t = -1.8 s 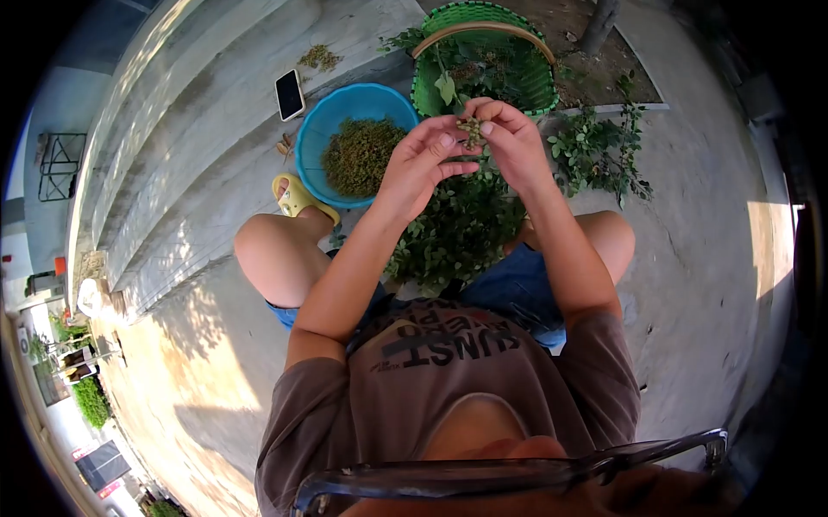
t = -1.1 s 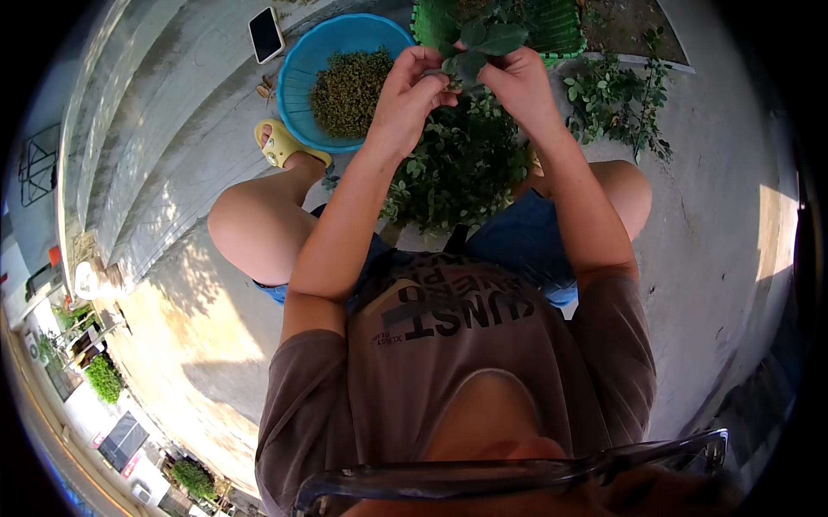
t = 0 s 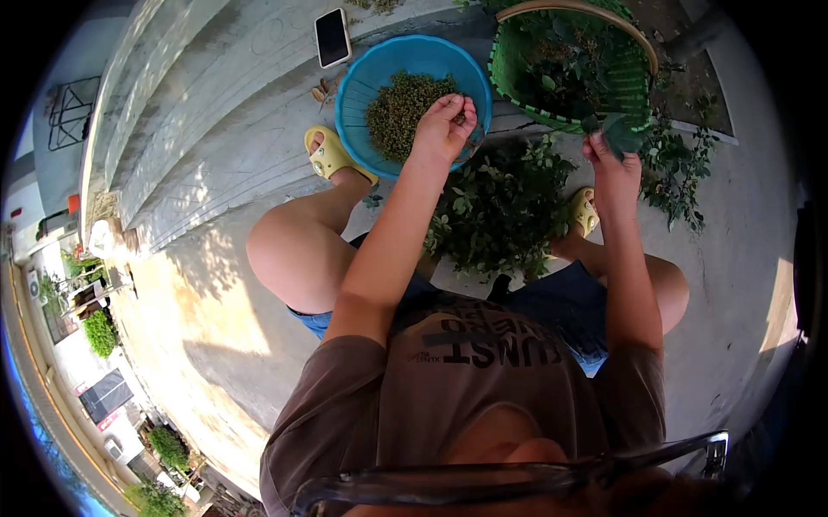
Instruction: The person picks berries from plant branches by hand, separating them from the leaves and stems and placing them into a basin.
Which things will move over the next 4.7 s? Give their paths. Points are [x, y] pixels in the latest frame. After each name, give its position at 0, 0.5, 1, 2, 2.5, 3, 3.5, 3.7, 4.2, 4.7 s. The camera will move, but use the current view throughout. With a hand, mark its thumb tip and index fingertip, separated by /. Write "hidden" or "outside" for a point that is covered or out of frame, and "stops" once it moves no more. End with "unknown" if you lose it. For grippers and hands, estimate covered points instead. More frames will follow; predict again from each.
large leafy berry branch: [569, 45] [569, 45] [569, 45] [569, 45] [569, 45] [570, 43] [570, 9] outside outside outside
left hand: [457, 97]/[457, 95] [398, 22]/[406, 21] [515, 79]/[520, 76] [557, 101]/[560, 90] [560, 115]/[561, 111] stops
right hand: [594, 137]/[595, 134] [525, 208]/[522, 200] [604, 63]/[603, 61] [604, 79]/[604, 72] [655, 26]/[651, 17] [631, 15]/[634, 17] outside unknown

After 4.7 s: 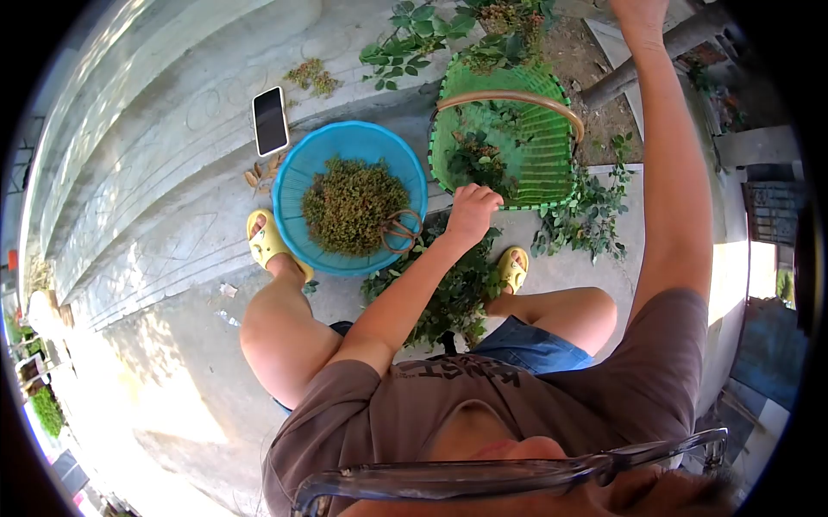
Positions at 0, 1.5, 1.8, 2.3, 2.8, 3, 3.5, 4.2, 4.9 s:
large leafy berry branch: [485, 28] [594, 300] [556, 273] [531, 264] [523, 257] [504, 258] [490, 255] [482, 251] [480, 253]
left hand: [495, 207]/[500, 204] [525, 258]/[529, 253] [534, 224]/[536, 216] [542, 195]/[537, 184] [525, 207]/[524, 206] [512, 207]/[512, 208] [493, 209]/[490, 207] [452, 202]/[452, 205] [490, 220]/[477, 214]
right hand: outside [621, 158]/[634, 162] [569, 156]/[589, 150] [543, 171]/[565, 168] [561, 177]/[556, 167] [532, 220]/[534, 207] [506, 221]/[509, 214] [500, 212]/[504, 208] [490, 213]/[492, 207]

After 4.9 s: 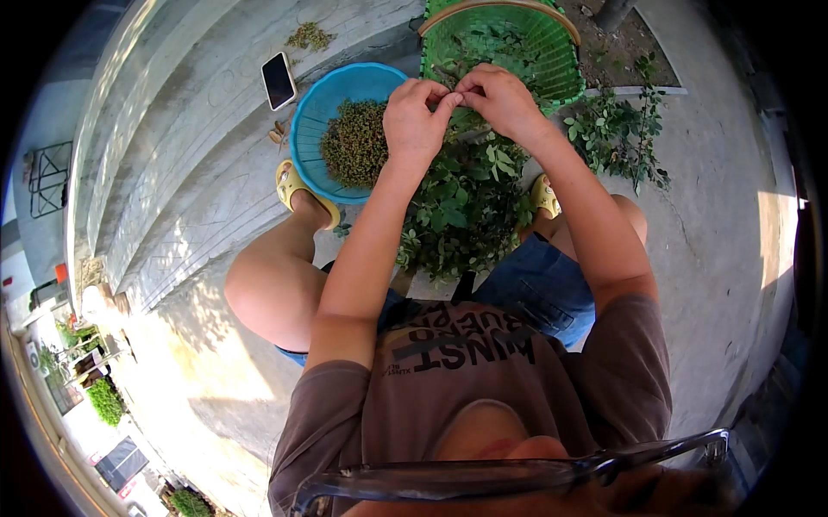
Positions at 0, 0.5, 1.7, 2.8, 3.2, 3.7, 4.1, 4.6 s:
small berry cluster: hidden hidden hidden hidden hidden [511, 65] [494, 93] [478, 122]
left hand: [457, 98]/[443, 96] [386, 89]/[384, 81] [436, 107]/[436, 104] [441, 108]/[440, 106] [443, 106]/[441, 105] [440, 107]/[439, 108] [440, 117]/[435, 112] [467, 123]/[465, 115]
right hand: [463, 98]/[465, 92] [466, 91]/[468, 86] [501, 87]/[492, 70] [490, 100]/[491, 91] [486, 97]/[489, 93] [512, 65]/[508, 66] [496, 93]/[491, 90] [484, 123]/[483, 114]

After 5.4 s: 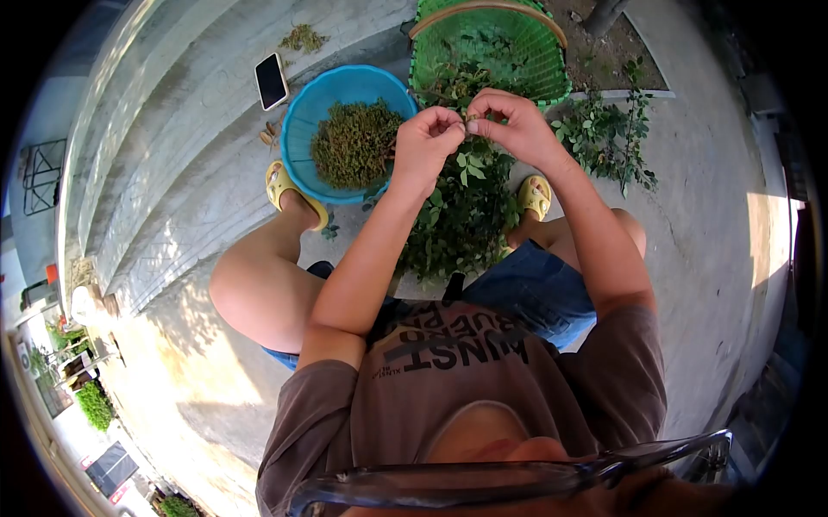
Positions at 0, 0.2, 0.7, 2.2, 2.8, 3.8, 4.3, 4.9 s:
small berry cluster: [467, 121] [460, 126] [392, 62] hidden hidden hidden hidden hidden
left hand: [461, 126]/[460, 125] [451, 131]/[452, 127] [474, 189]/[467, 193] [456, 173]/[460, 167] [449, 192]/[453, 191] [465, 191]/[456, 190] [459, 175]/[453, 178] [451, 153]/[449, 141]
right hand: [471, 127]/[474, 122] [463, 130]/[465, 126] [395, 75]/[391, 55] [477, 137]/[475, 129] [479, 131]/[473, 127] [473, 139]/[472, 131] stops

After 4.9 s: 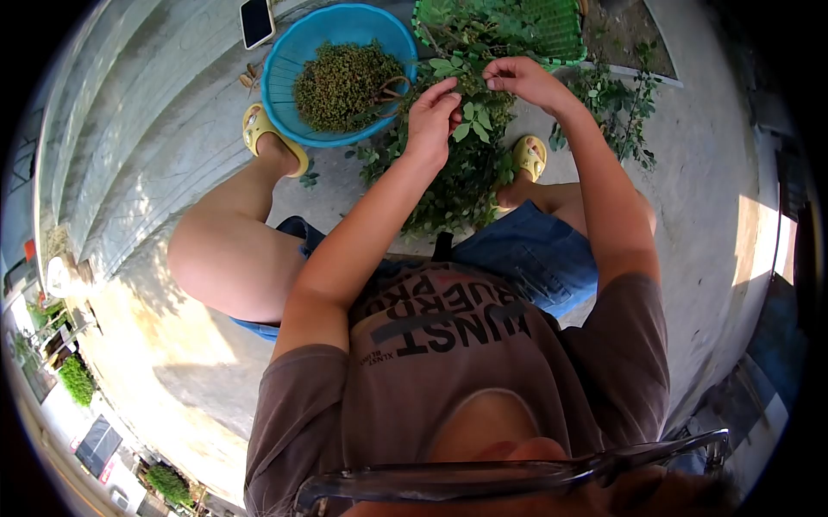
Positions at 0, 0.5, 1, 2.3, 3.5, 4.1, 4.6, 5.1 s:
small berry cluster: hidden hidden hidden hidden [466, 110] [463, 111] [433, 90] hidden
left hand: [458, 94]/[456, 82] [473, 83]/[468, 81] [467, 80]/[462, 78] [467, 79]/[466, 80] [456, 106]/[460, 105] [462, 106]/[460, 100] [420, 86]/[425, 86] [395, 92]/[398, 90]
right hand: [487, 84]/[484, 81] [485, 85]/[481, 81] [484, 83]/[479, 80] [480, 83]/[479, 84] [478, 96]/[472, 90] [471, 111]/[464, 79] [510, 60]/[499, 52] [508, 89]/[505, 73]

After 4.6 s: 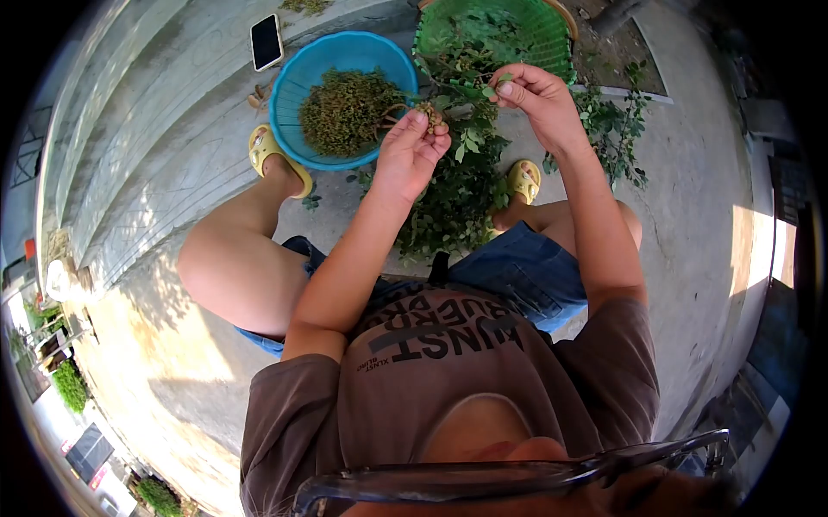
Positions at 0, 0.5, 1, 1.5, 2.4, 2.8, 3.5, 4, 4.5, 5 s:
large leafy berry branch: [463, 101] [467, 115] [466, 109] [476, 105] [482, 100] [477, 100] stops
bunch of berries: hidden hidden hidden [491, 125] [506, 121] [512, 113] [515, 116] [519, 111] [533, 102] [520, 116]
left hand: [418, 114]/[423, 114] [396, 119]/[399, 118] [464, 108]/[468, 106] [474, 109]/[474, 107] [479, 105]/[478, 108] [465, 104]/[471, 102] [462, 100]/[472, 101] [469, 103]/[469, 103] [467, 101]/[468, 100] [462, 100]/[471, 100]
right hand: [499, 89]/[489, 82] [500, 116]/[497, 100] [489, 105]/[490, 101] [500, 102]/[509, 92] [513, 121]/[515, 113] [514, 112]/[512, 108] [498, 120]/[502, 108] [508, 112]/[510, 108] [516, 107]/[511, 102] [502, 124]/[505, 110]

